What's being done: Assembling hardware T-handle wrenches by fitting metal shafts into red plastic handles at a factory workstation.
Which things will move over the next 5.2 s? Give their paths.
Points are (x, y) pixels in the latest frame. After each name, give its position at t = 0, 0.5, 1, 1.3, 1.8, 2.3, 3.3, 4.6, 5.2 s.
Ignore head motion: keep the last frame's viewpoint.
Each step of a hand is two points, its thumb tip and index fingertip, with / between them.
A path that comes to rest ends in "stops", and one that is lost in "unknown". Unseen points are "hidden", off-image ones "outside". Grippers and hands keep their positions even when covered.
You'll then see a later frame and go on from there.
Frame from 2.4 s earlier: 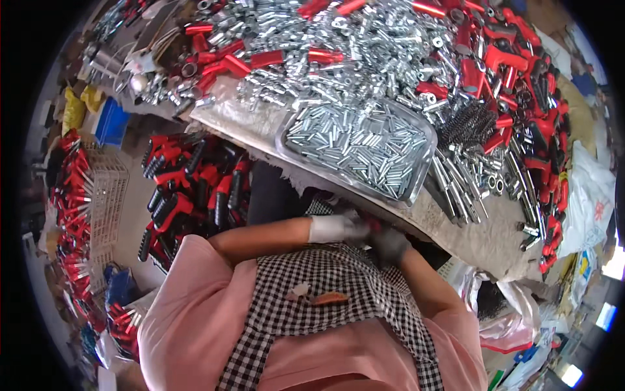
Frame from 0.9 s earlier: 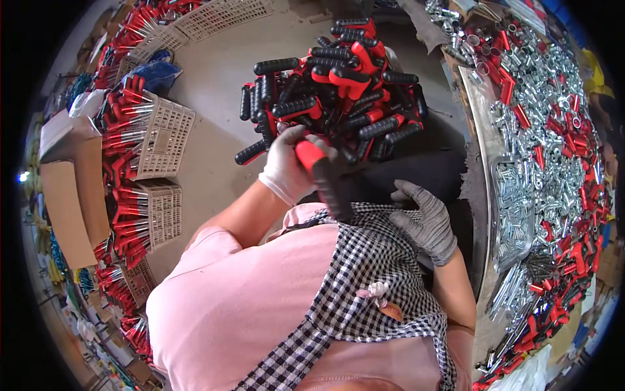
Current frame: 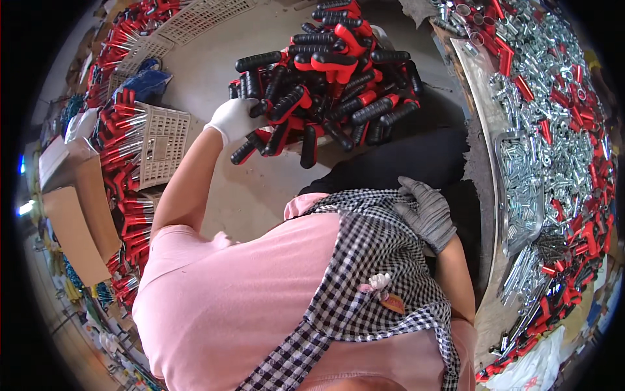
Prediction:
assembled tool with red and black grip: (262, 108) (266, 130) (273, 86) hidden hidden hidden hidden hidden hidden
steel inner shaft: hidden hidden hidden hidden (527, 298) (523, 278) (508, 303) (479, 260) (488, 256)
left hand: (263, 122)/(256, 114) (249, 132)/(247, 121) (272, 80)/(264, 64) (490, 197)/(514, 198) (522, 252)/(532, 251) (542, 252)/(546, 253) (548, 276)/(547, 269) (598, 155)/(601, 146) (595, 152)/(597, 139)
right hand: (399, 206)/(403, 178) (386, 211)/(394, 182) (498, 259)/(511, 253) (520, 263)/(525, 265) (524, 295)/(526, 279) (527, 284)/(515, 268) (509, 308)/(507, 291) (478, 260)/(479, 253) (488, 263)/(497, 256)

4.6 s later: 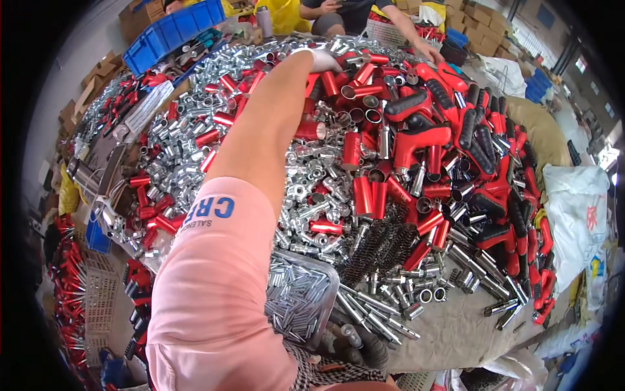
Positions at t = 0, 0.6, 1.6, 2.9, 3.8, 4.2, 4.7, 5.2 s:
steel inner shaft: (352, 335) (340, 336) (338, 332) (306, 353) (300, 371) (298, 363) (341, 352) (334, 368)
left hand: (342, 75)/(341, 61) (340, 77)/(331, 67) (341, 62)/(340, 60) (244, 325)/(260, 330) (288, 389)/(294, 383) (283, 340)/(278, 333) (252, 263)/(246, 254) (265, 358)/(282, 349)
right hand: (345, 342)/(348, 329) (346, 340)/(353, 322) (338, 348)/(342, 329) (308, 370)/(310, 351) (293, 383)/(297, 363) (308, 380)/(304, 361) (341, 374)/(353, 353) (346, 384)/(352, 369)

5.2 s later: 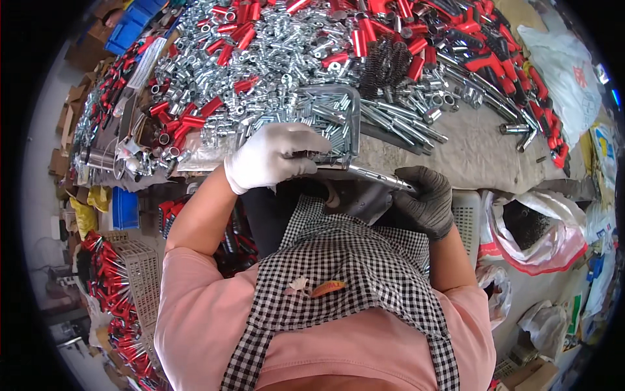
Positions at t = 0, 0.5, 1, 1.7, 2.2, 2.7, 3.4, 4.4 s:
steel inner shaft: (381, 178) (394, 174) (406, 143) (411, 134) (379, 179) (360, 218) hidden hidden
chrome outer tube: hidden hidden (469, 84) (478, 47) (315, 167) (321, 212) (334, 194) (339, 212)
left hand: (311, 170)/(326, 148) (380, 185)/(394, 164) (457, 81)/(461, 74) (468, 46)/(467, 36) (286, 159)/(296, 154) (303, 199)/(309, 201) (305, 135)/(301, 126) (319, 198)/(320, 197)
right hand: (397, 194)/(398, 176) (384, 187)/(391, 152) (410, 159)/(412, 145) (415, 149)/(417, 135) (384, 195)/(389, 176) (348, 231)/(351, 209) (343, 216)/(341, 195) (333, 231)/(338, 204)

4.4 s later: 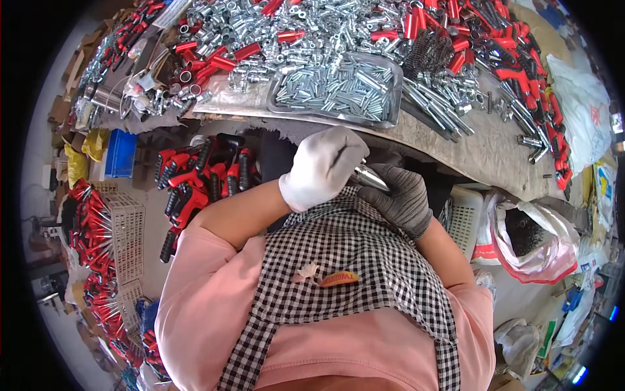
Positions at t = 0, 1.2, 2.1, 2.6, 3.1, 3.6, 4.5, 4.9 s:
chrome outer tube: (369, 177) (372, 181) (399, 121) (387, 123) (367, 152) (323, 179) hidden hidden
red metal sleeve: hidden hidden outside (363, 63) (357, 117) (328, 137) (351, 131) (359, 117)
left hand: (359, 155)/(359, 155) (364, 191)/(361, 168) outside (367, 58)/(365, 38) (363, 115)/(374, 95) (339, 109)/(354, 121) (354, 148)/(347, 136) (357, 131)/(349, 122)
right hand: (360, 195)/(368, 169) (378, 193)/(384, 164) (403, 160)/(399, 130) (401, 164)/(383, 140) (373, 177)/(355, 157) (384, 145)/(381, 130) (402, 118)/(395, 100) (409, 80)/(402, 31)

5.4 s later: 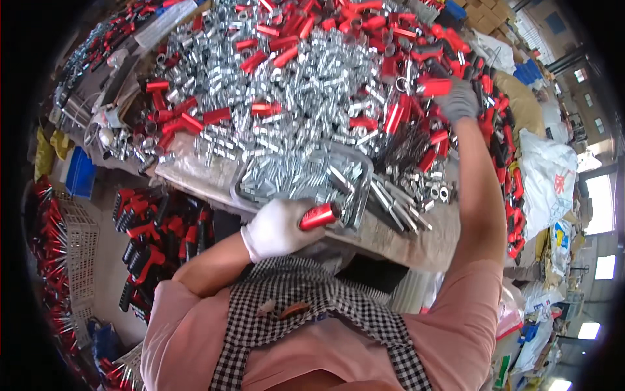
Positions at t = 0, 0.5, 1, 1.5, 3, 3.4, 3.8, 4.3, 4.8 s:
chrome outer tube: hidden hidden (250, 293) hidden (285, 263) (285, 264) (255, 202) (244, 196) (291, 271)
red metal sleeve: (317, 216) (300, 240) (306, 295) (313, 272) (307, 265) (307, 266) (303, 238) (283, 253) hidden
dark coil spring: (336, 209) (340, 243) hidden hidden hidden hidden hidden hidden hidden
red and black pistol-grip handle: (439, 88) (400, 263) (355, 288) (353, 290) (349, 271) (348, 274) (335, 275) (309, 293) (255, 293)
left hand: (320, 233)/(312, 219) (291, 246)/(290, 231) (289, 310)/(285, 302) (291, 272)/(289, 264) (288, 282)/(290, 264) (287, 285)/(289, 267) (283, 209)/(287, 204) (250, 163)/(248, 204) (286, 302)/(283, 298)
right hand: (437, 94)/(444, 79) (410, 268)/(397, 234) (352, 297)/(339, 296) (344, 290)/(335, 271) (342, 279)/(333, 251) (343, 277)/(330, 258) (330, 282)/(315, 257) (292, 282)/(303, 245) (435, 196)/(444, 185)

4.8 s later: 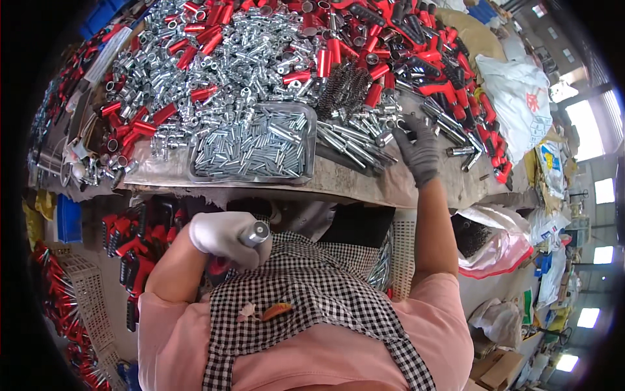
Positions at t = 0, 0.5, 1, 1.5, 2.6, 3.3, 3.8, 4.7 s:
chrome outer tube: (254, 236) (267, 224) (272, 229) (278, 222) (274, 231) (278, 240) (288, 243) (253, 215)
small steel nozzle tip: hidden hidden (291, 219) (294, 212) (303, 211) (306, 223) (291, 209) (266, 185)
steel collar nut: hidden hidden hidden hidden (291, 220) (291, 232) (299, 237) (262, 197)
left hand: (256, 269)/(254, 267) (278, 235)/(281, 231) (292, 248)/(299, 221) (296, 236)/(291, 220) (283, 254)/(281, 235) (289, 260)/(283, 241) (291, 254)/(284, 235) (257, 222)/(249, 212)
right hand: (392, 130)/(400, 118) (373, 129)/(377, 118) (288, 243)/(281, 214) (379, 134)/(388, 130) (281, 249)/(263, 180) (296, 248)/(279, 197) (290, 238)/(290, 221) (259, 245)/(252, 203)

